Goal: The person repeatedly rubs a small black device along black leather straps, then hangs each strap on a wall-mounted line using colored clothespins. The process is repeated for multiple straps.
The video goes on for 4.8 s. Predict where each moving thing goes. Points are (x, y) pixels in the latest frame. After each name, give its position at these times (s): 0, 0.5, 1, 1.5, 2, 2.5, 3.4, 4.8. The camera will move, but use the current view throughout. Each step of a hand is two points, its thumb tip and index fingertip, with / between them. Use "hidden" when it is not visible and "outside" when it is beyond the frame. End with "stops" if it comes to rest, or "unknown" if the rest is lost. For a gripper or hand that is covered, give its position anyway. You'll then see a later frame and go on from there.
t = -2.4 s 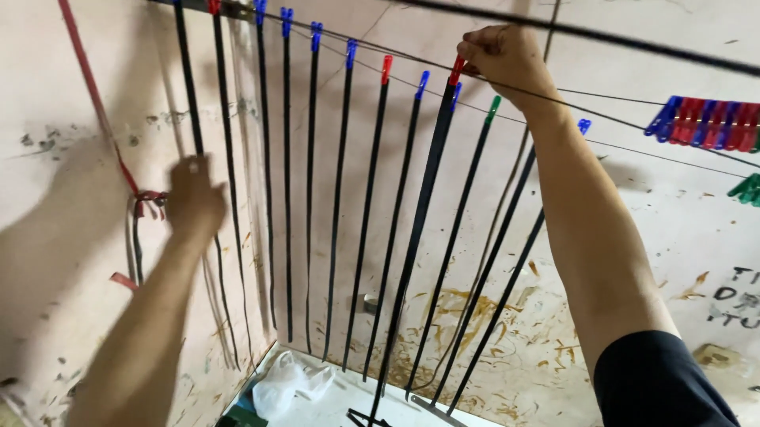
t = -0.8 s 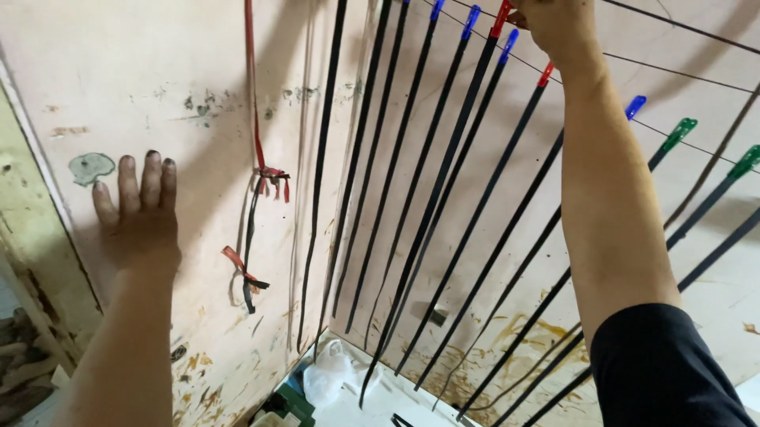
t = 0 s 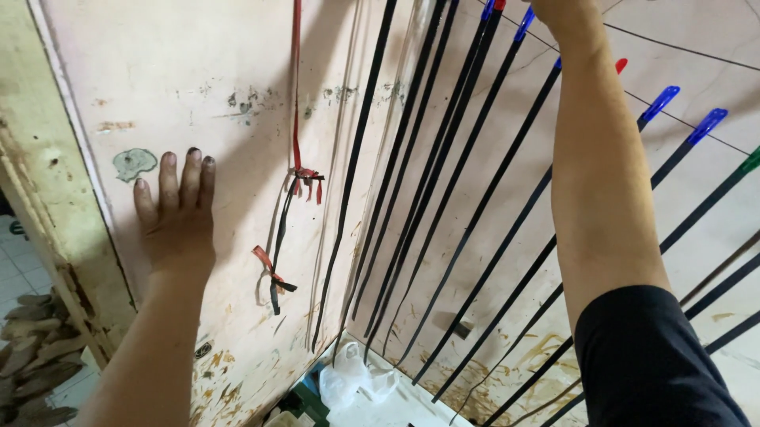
black leather strap: (427, 184) (424, 191) (419, 199) (419, 199) (419, 199) hidden hidden hidden
left hand: (173, 238)/(206, 165) (197, 227)/(208, 163) (199, 229)/(211, 161) (348, 399)/(343, 395) outside outside outside outside

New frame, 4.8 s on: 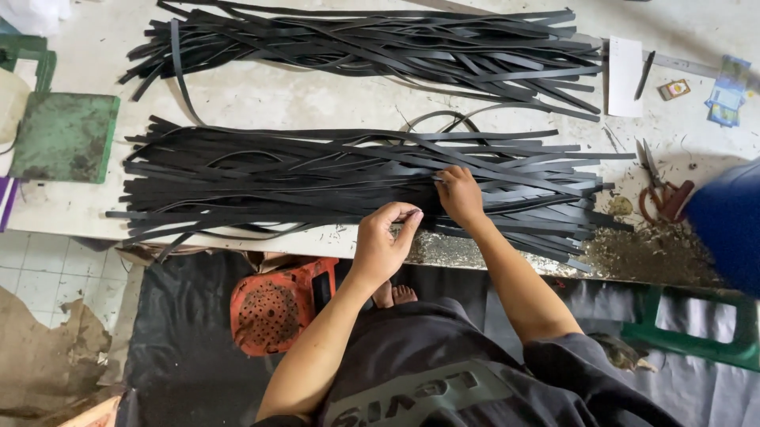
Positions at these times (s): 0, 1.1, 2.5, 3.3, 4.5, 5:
black leather strap: (437, 225) (443, 193) (758, 182) (739, 174) (748, 167) outside
left hand: (421, 213)/(421, 213) (436, 178)/(436, 177) outside outside (698, 153)/(703, 151) outside
right hand: (438, 182)/(438, 177) (470, 168)/(473, 172) outside (739, 195)/(727, 187) outside outside

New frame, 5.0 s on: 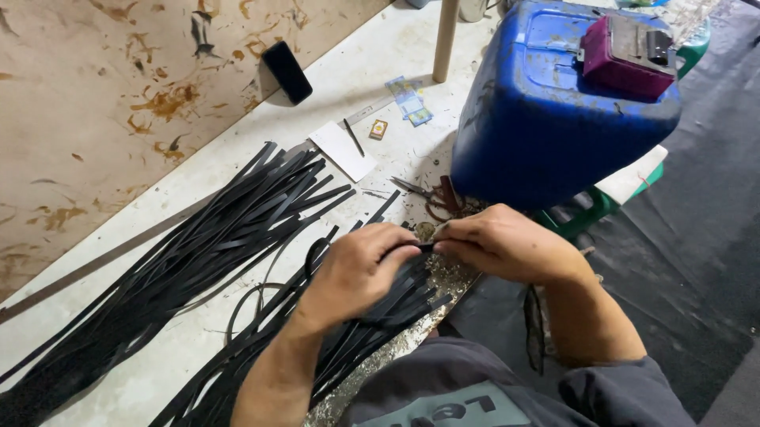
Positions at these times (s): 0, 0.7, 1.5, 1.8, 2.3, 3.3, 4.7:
black leather strap: (424, 247) (505, 183) (627, 34) (619, 37) (613, 42) (649, 53) (646, 56)
left hand: (414, 251)/(418, 247) (490, 182)/(494, 179) (600, 26)/(604, 25) (592, 30)/(600, 27) (587, 36)/(595, 36) (614, 48)/(619, 54) (619, 61)/(623, 63)
right hand: (437, 247)/(450, 255) (523, 187)/(517, 195) (659, 42)/(664, 39) (646, 45)/(654, 45) (640, 50)/(650, 50) (684, 63)/(695, 63) (673, 49)/(678, 60)

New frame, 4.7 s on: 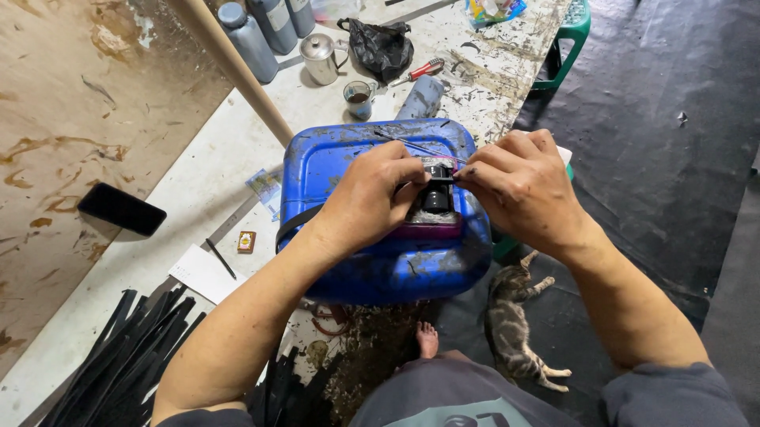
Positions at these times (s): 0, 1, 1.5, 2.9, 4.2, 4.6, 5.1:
black leather strap: (439, 179) (446, 177) (451, 177) (446, 182) (438, 182) (452, 178) (469, 178)
right hand: (461, 171)/(471, 183) (486, 185)/(497, 189) (495, 185)/(506, 188) (472, 184)/(485, 187) (452, 187)/(463, 185) (489, 188)/(503, 192) (487, 185)/(497, 187)

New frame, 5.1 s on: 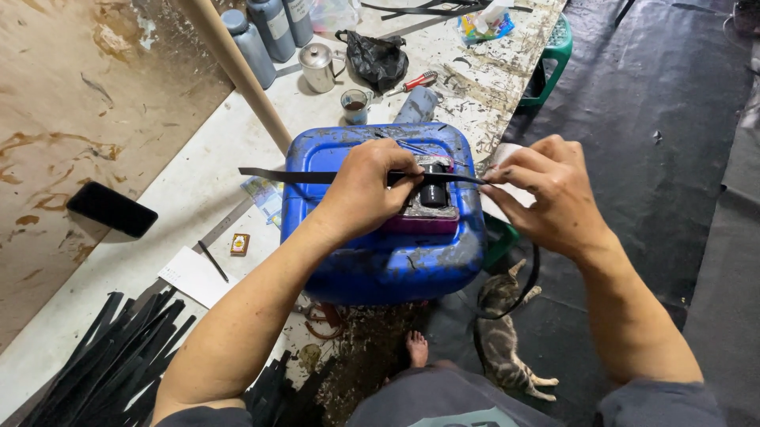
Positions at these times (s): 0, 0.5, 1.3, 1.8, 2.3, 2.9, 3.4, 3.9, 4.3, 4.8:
black leather strap: (465, 179) (471, 180) (464, 179) (465, 178) (466, 177) (467, 177) (467, 179) (490, 185) (501, 187) (519, 197)
left hand: (413, 180)/(420, 180) (414, 179)/(420, 178) (414, 178)/(419, 175) (412, 178)/(418, 175) (409, 178)/(416, 174) (408, 180)/(415, 178) (414, 186)/(439, 184) (425, 186)/(465, 191) (425, 189)/(482, 185) (467, 182)/(503, 147)
right hand: (482, 185)/(491, 187) (486, 182)/(498, 187) (476, 180)/(491, 186) (478, 180)/(489, 185) (476, 177)/(491, 184) (478, 179)/(489, 184) (478, 175)/(487, 185) (510, 178)/(517, 195) (513, 178)/(529, 197) (534, 202)/(550, 207)

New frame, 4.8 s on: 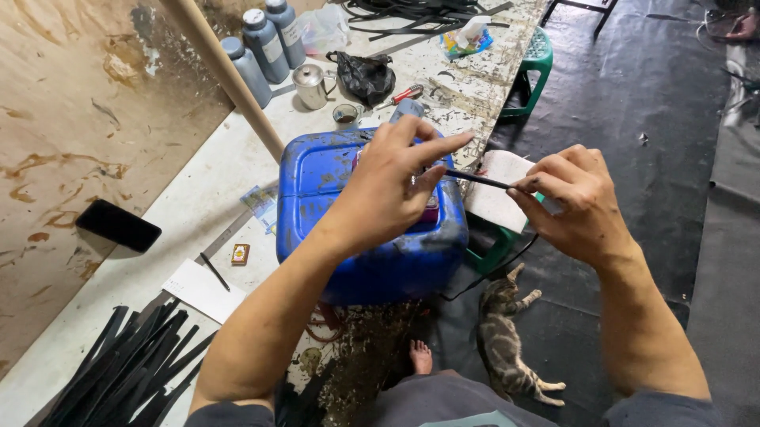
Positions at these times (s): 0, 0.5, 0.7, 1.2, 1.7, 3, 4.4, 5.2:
black leather strap: (493, 183) (496, 265) (487, 326) outside outside hidden hidden hidden
left hand: (442, 170)/(471, 136) (463, 267)/(454, 285) (450, 326)/(447, 352) outside unknown
right hand: (510, 189)/(524, 192) (515, 268)/(526, 279) (510, 319)/(516, 333) outside outside outside unknown

